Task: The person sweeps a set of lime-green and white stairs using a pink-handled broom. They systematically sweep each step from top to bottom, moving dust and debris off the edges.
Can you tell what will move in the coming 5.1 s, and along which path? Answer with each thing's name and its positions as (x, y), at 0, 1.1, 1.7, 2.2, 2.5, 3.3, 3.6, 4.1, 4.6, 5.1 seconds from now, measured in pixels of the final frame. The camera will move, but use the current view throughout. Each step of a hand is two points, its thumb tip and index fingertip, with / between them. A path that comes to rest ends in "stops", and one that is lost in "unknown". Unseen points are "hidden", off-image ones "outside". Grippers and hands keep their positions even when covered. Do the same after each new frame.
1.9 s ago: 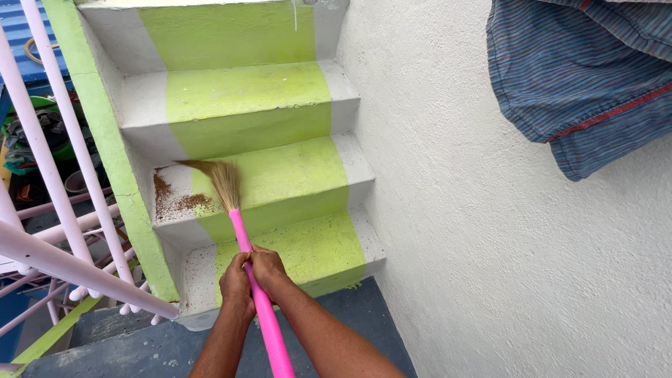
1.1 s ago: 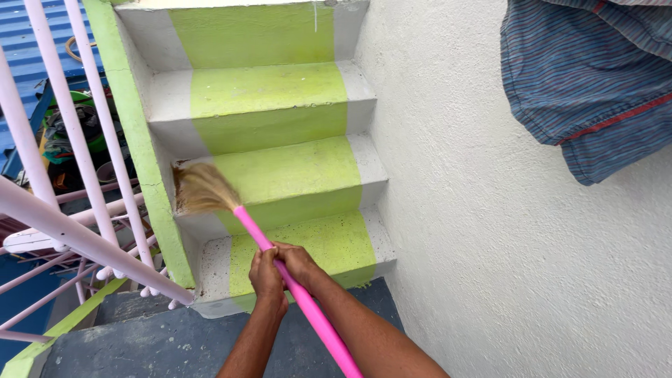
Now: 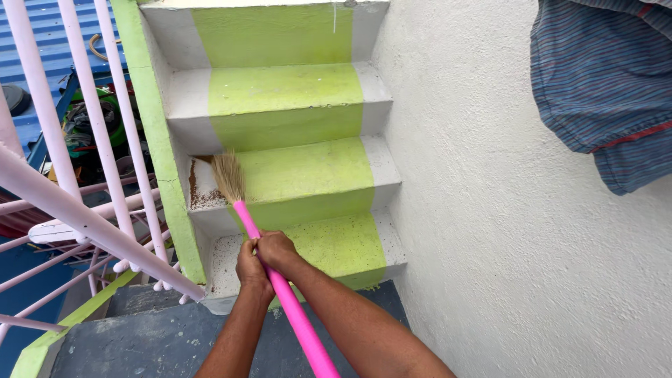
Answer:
pink-handled grass broom: (253, 232) (254, 245) (250, 228) (251, 234) (248, 234) (237, 232) (233, 226) (222, 239) (239, 205) (233, 207)
left hand: (253, 237)/(262, 241) (265, 249)/(270, 252) (252, 237)/(258, 241) (252, 243)/(259, 247) (255, 240)/(261, 249) (242, 237)/(248, 237) (235, 229)/(244, 237) (236, 231)/(248, 238) (245, 204)/(253, 213) (248, 197)/(258, 204)
right hand: (258, 238)/(255, 238) (268, 248)/(258, 253) (257, 237)/(250, 242) (260, 245)/(253, 243) (260, 249)/(252, 249) (247, 237)/(238, 234) (246, 226)/(245, 239) (238, 243)/(235, 252) (250, 209)/(248, 218) (258, 203)/(253, 219)

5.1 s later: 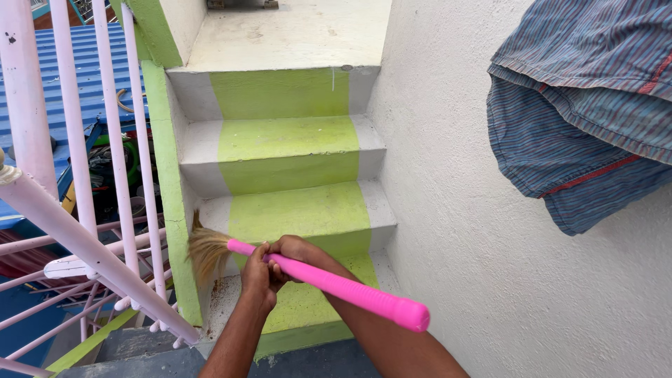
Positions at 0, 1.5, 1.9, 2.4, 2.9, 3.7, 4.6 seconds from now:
pink-handled grass broom: (250, 251) (270, 267) (279, 231) (268, 233) (278, 267) (288, 250) (284, 216)
left hand: (264, 242)/(273, 250) (266, 251)/(275, 256) (272, 223)/(269, 220) (260, 222)/(256, 217) (270, 260)/(269, 260) (284, 242)/(283, 240) (291, 221)/(282, 210)
right hand: (272, 248)/(267, 263) (262, 258)/(267, 264) (278, 221)/(274, 238) (269, 220)/(264, 238) (275, 259)/(276, 272) (288, 241)/(288, 252) (301, 222)/(294, 235)

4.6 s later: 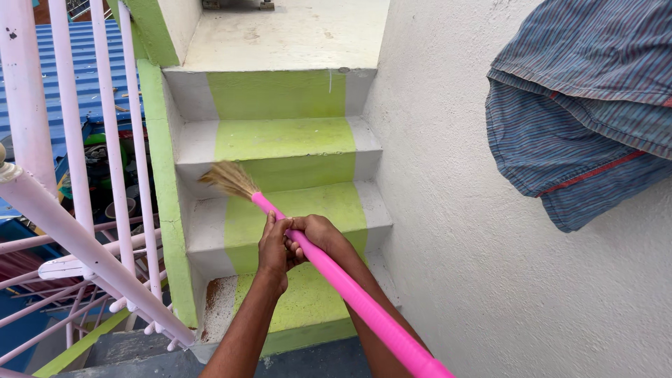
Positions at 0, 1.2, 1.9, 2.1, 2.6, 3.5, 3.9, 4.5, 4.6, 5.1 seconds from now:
pink-handled grass broom: (278, 216) (255, 231) (261, 254) (246, 242) (253, 260) (237, 276) (241, 257) (233, 269) (249, 258) (272, 271)
left hand: (286, 221)/(276, 210) (261, 238)/(261, 230) (264, 257)/(269, 259) (245, 248)/(249, 254) (257, 262)/(264, 268) (251, 275)/(256, 282) (243, 263)/(250, 268) (248, 265)/(253, 272) (261, 259)/(262, 264) (280, 270)/(284, 273)
right hand: (295, 222)/(288, 235) (269, 235)/(260, 239) (271, 256)/(264, 265) (252, 250)/(244, 254) (262, 262)/(257, 273) (258, 275)/(250, 285) (251, 260)/(246, 269) (249, 267)/(245, 279) (264, 261)/(254, 273) (286, 269)/(274, 278)

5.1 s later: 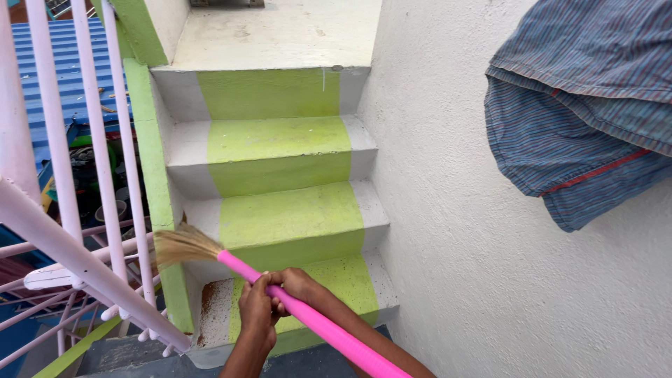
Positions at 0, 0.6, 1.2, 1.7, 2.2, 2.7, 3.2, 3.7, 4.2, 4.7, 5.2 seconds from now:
pink-handled grass broom: (255, 277) (254, 278) (236, 272) (311, 259) (335, 249) (320, 255) (326, 256) (318, 250) (317, 256) (319, 264) (317, 258)
left hand: (263, 276)/(267, 278) (263, 279)/(257, 279) (243, 278)/(248, 276) (304, 265)/(312, 273) (328, 253)/(334, 252) (321, 255)/(328, 259) (328, 259)/(331, 261) (324, 261)/(318, 252) (322, 269)/(317, 257) (323, 273)/(316, 264) (318, 267)/(318, 265)
right hand: (270, 274)/(258, 284) (268, 277)/(256, 288) (246, 275)/(239, 275) (312, 267)/(312, 260) (337, 251)/(336, 246) (328, 253)/(319, 251) (334, 253)/(326, 253) (325, 249)/(317, 252) (325, 257)/(320, 254) (325, 260)/(316, 261) (319, 253)/(310, 257)

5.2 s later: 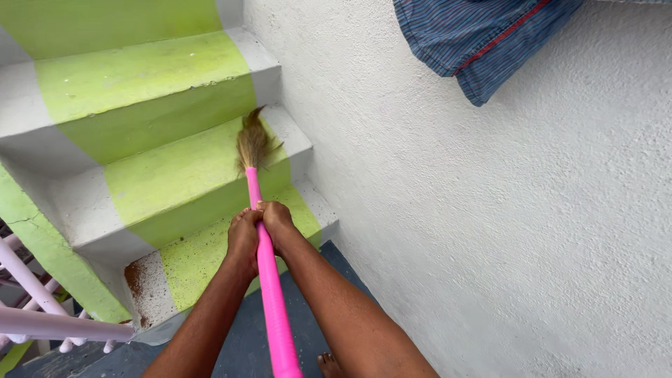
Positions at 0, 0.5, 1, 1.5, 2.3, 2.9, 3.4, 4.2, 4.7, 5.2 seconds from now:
pink-handled grass broom: (256, 206) (238, 233) (201, 227) (186, 236) (190, 246) (211, 275) (191, 245) (152, 268) (165, 254) (168, 242)
left hand: (259, 213)/(259, 212) (241, 243)/(241, 236) (204, 237)/(204, 232) (187, 245)/(185, 244) (193, 252)/(182, 255) (220, 276)/(221, 276) (196, 247)/(202, 248) (161, 268)/(165, 266) (178, 251)/(163, 257) (179, 240)/(162, 243)
right hand: (257, 200)/(249, 207) (242, 234)/(238, 232) (210, 225)/(207, 225) (200, 234)/(194, 239) (208, 239)/(201, 257) (228, 274)/(219, 280) (206, 248)/(197, 259) (177, 262)/(175, 271) (188, 246)/(183, 264) (185, 237)/(175, 253)

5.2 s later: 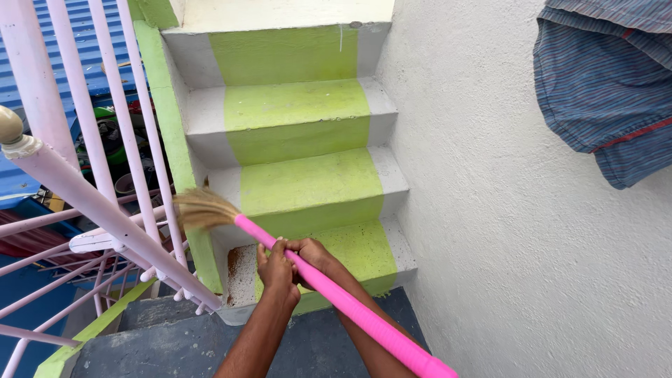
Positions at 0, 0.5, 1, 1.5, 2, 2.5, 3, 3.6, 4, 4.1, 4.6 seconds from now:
pink-handled grass broom: (271, 243) (254, 262) (257, 262) (258, 264) (357, 229) (308, 255) (277, 263) (279, 255) (284, 258) (288, 257) (273, 258)
left hand: (281, 243)/(265, 242) (262, 263)/(253, 259) (262, 265)/(264, 262) (264, 266)/(262, 262) (352, 236)/(356, 231) (318, 259)/(311, 255) (285, 265)/(276, 267) (280, 256)/(279, 258) (286, 263)/(275, 260) (285, 266)/(281, 266) (275, 265)/(281, 270)
right hand: (286, 241)/(274, 253) (266, 261)/(260, 267) (268, 266)/(262, 272) (266, 264)/(262, 271) (358, 237)/(357, 230) (319, 262)/(307, 265) (287, 266)/(276, 274) (285, 258)/(277, 266) (291, 262)/(284, 257) (290, 267)/(284, 265) (282, 269)/(275, 261)

